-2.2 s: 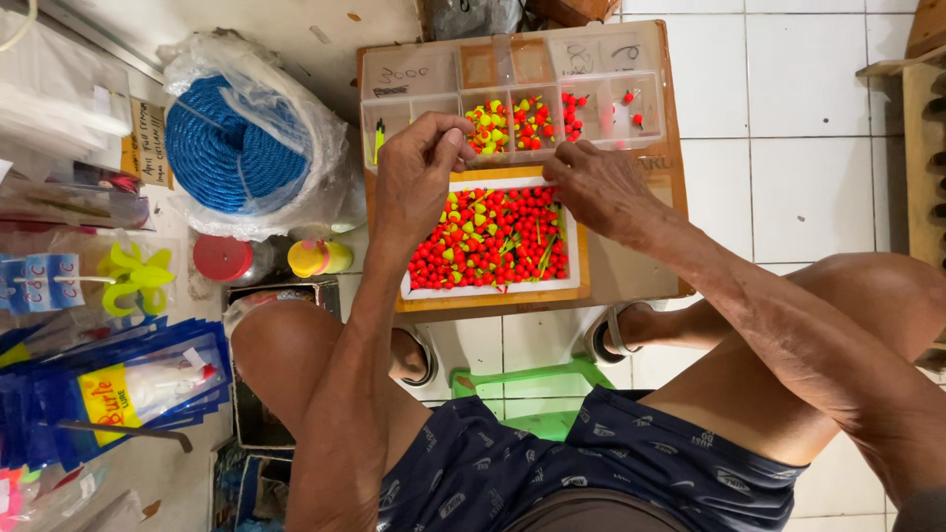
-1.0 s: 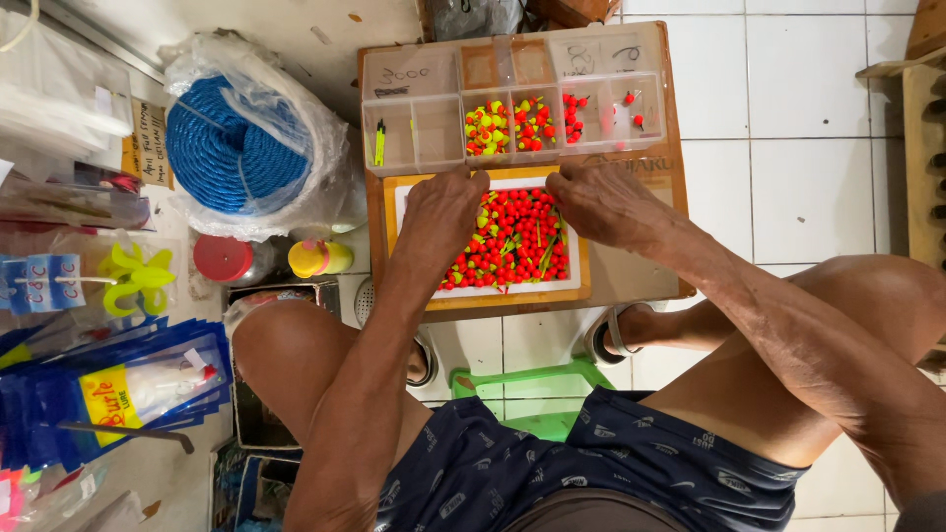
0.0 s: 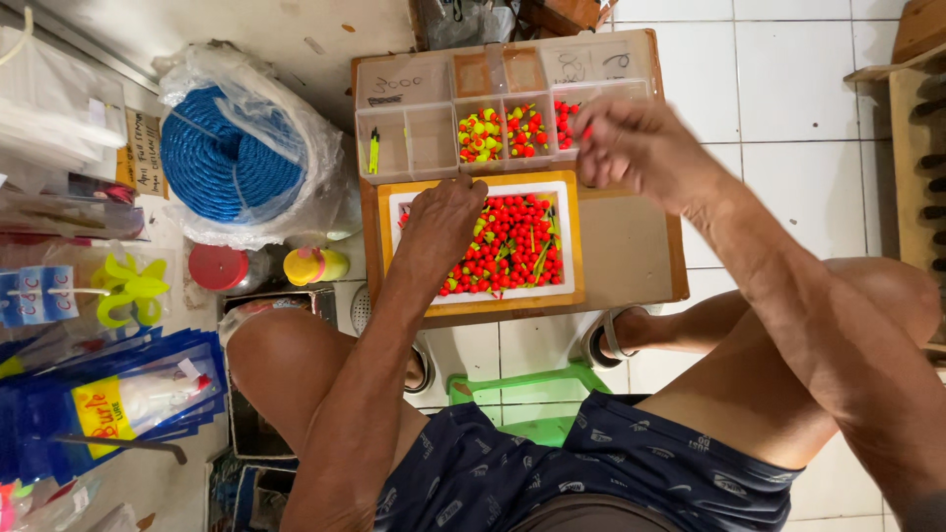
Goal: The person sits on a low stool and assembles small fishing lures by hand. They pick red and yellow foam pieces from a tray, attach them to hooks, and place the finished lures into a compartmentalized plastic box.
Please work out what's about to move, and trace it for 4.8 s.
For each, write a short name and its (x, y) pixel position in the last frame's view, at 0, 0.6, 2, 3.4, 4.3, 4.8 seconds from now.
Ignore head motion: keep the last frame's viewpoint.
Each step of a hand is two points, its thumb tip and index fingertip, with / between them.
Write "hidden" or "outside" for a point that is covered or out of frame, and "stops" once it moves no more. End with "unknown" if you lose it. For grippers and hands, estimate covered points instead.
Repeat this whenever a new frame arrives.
small red foam float: (587, 132) hidden (607, 125) stops
left hand: (444, 217)/(470, 206) (441, 215)/(470, 201) (521, 186)/(504, 171) (507, 160)/(510, 162) (447, 180)/(454, 197) (459, 187)/(457, 199)
right hand: (591, 129)/(572, 140) (644, 99)/(637, 105) (530, 198)/(524, 175) (537, 176)/(537, 170) (549, 115)/(555, 121) (544, 140)/(517, 128)

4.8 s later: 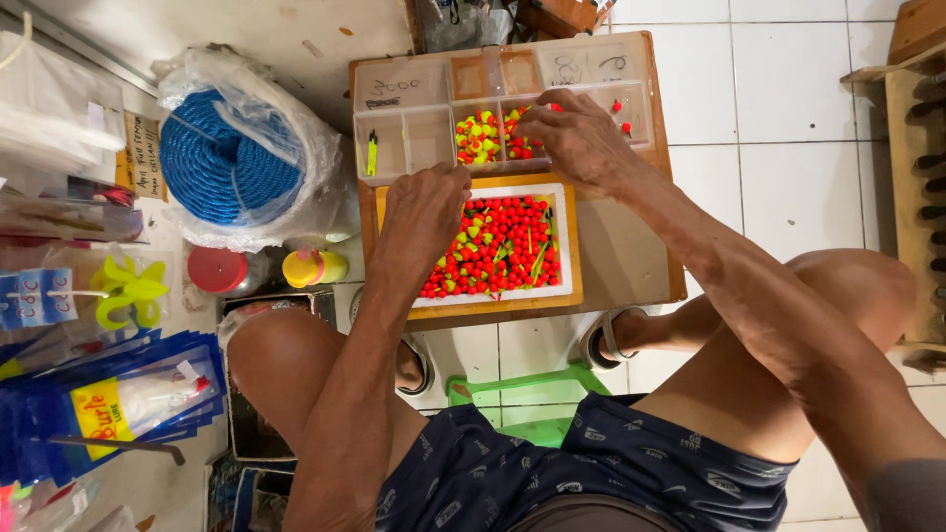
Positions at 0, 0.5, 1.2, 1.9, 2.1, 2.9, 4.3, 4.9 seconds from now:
left hand: (459, 188)/(458, 200) (447, 187)/(450, 202) (447, 218)/(458, 215) (455, 215)/(466, 209) (455, 215)/(464, 211) (458, 214)/(465, 214) (517, 186)/(509, 204) (522, 179)/(522, 171)
right hand: (544, 141)/(517, 129) (528, 147)/(518, 124) (494, 216)/(493, 200) (519, 187)/(502, 178) (532, 177)/(517, 169) (510, 220)/(508, 209) (538, 223)/(535, 214) (564, 163)/(549, 152)

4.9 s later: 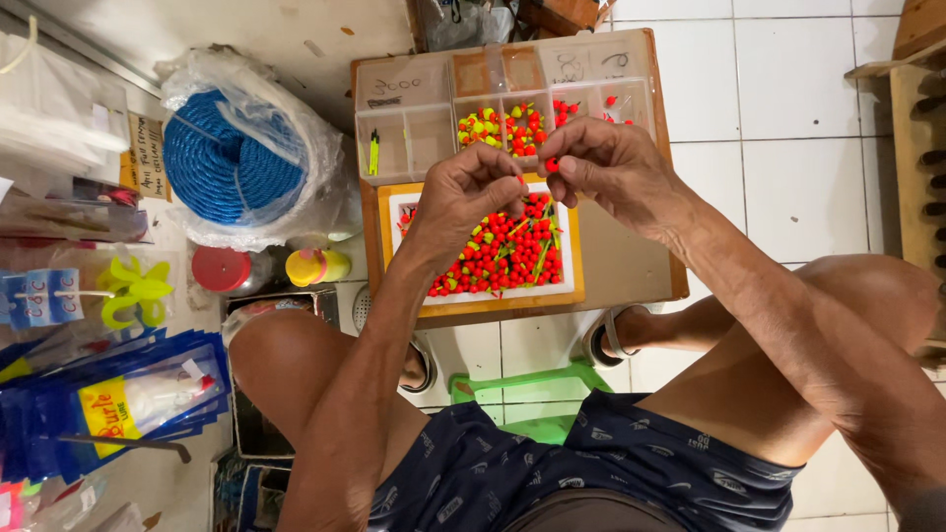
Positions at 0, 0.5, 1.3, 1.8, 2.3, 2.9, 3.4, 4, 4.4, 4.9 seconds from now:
small red foam float: (551, 166) (545, 166) (610, 98) (628, 98) (636, 108) (627, 124) stops
small red foam float: (520, 180) (518, 179) (524, 180) (516, 177) (518, 177) (523, 183) (532, 182) (646, 54) (633, 80) (640, 101)
left hand: (519, 180)/(519, 171) (511, 170)/(528, 160) (518, 179)/(526, 176) (508, 176)/(519, 171) (511, 174)/(521, 169) (519, 179)/(512, 177) (528, 181)/(513, 176) (486, 151)/(497, 158) (480, 153)/(491, 161) (479, 154)/(492, 160)
right hand: (561, 163)/(546, 152) (556, 166)/(539, 153) (614, 107)/(603, 100) (638, 102)/(624, 101) (649, 110)/(630, 105) (602, 131)/(579, 118) (527, 193)/(518, 183) (646, 46)/(648, 45) (635, 68)/(629, 75) (653, 88)/(640, 83)

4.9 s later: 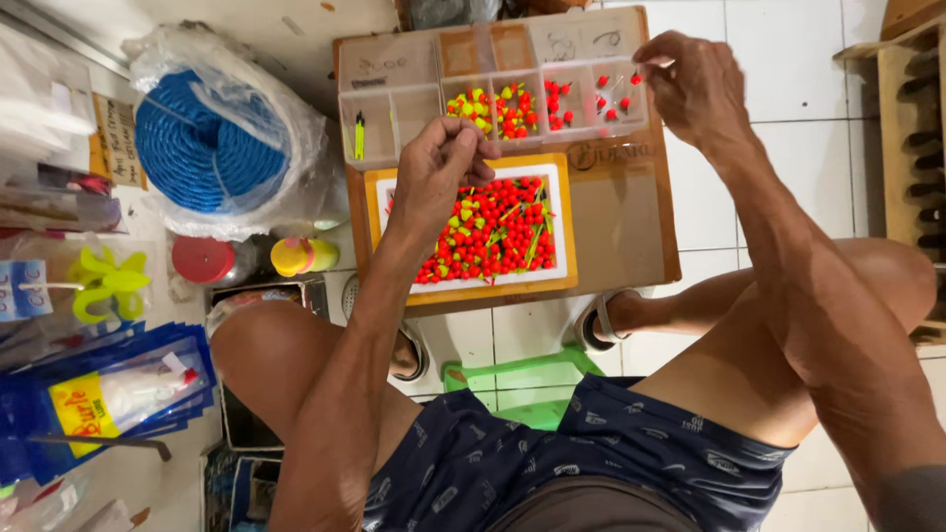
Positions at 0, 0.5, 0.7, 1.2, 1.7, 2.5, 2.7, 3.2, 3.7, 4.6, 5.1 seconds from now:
small red foam float: (636, 78) (615, 103) stops
thin yellow stick float: hidden hidden hidden hidden hidden (532, 166) (528, 163) (521, 159) (425, 112) (360, 113) (408, 116)
yellow and black stick float: hidden hidden hidden hidden hidden (544, 205) (543, 201) (542, 183) (552, 169) stops
left hand: (470, 133)/(484, 141) (473, 131)/(482, 137) (473, 132)/(483, 137) (482, 137)/(490, 139) (520, 179)/(525, 180) (530, 195)/(541, 141) (531, 193)/(536, 143) (525, 176)/(531, 144) (425, 111)/(419, 110) (355, 125)/(361, 114) (412, 119)/(412, 107)
right hand: (649, 65)/(635, 60) (554, 193)/(549, 194) (543, 237)/(538, 230) (537, 243)/(527, 244) (539, 236)/(534, 244) (531, 185)/(532, 169) (527, 181)/(528, 162) (541, 156)/(541, 140) (555, 140)/(549, 135) (554, 142)/(549, 136) (549, 145)/(542, 143)

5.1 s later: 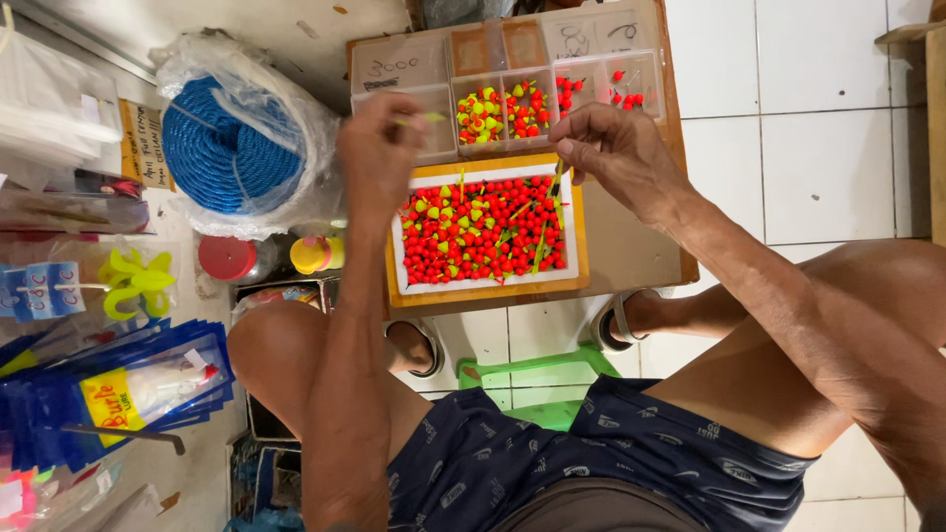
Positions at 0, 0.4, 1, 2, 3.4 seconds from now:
thin yellow stick float: (420, 118) (509, 171) (524, 162) hidden (437, 123)
left hand: (421, 123)/(421, 111) (532, 190)/(526, 169) (513, 156)/(512, 149) (428, 115)/(451, 125) (350, 103)/(364, 90)
right hand: (557, 148)/(551, 145) (529, 194)/(524, 183) (543, 172)/(535, 160) (557, 135)/(550, 131) (554, 139)/(545, 130)

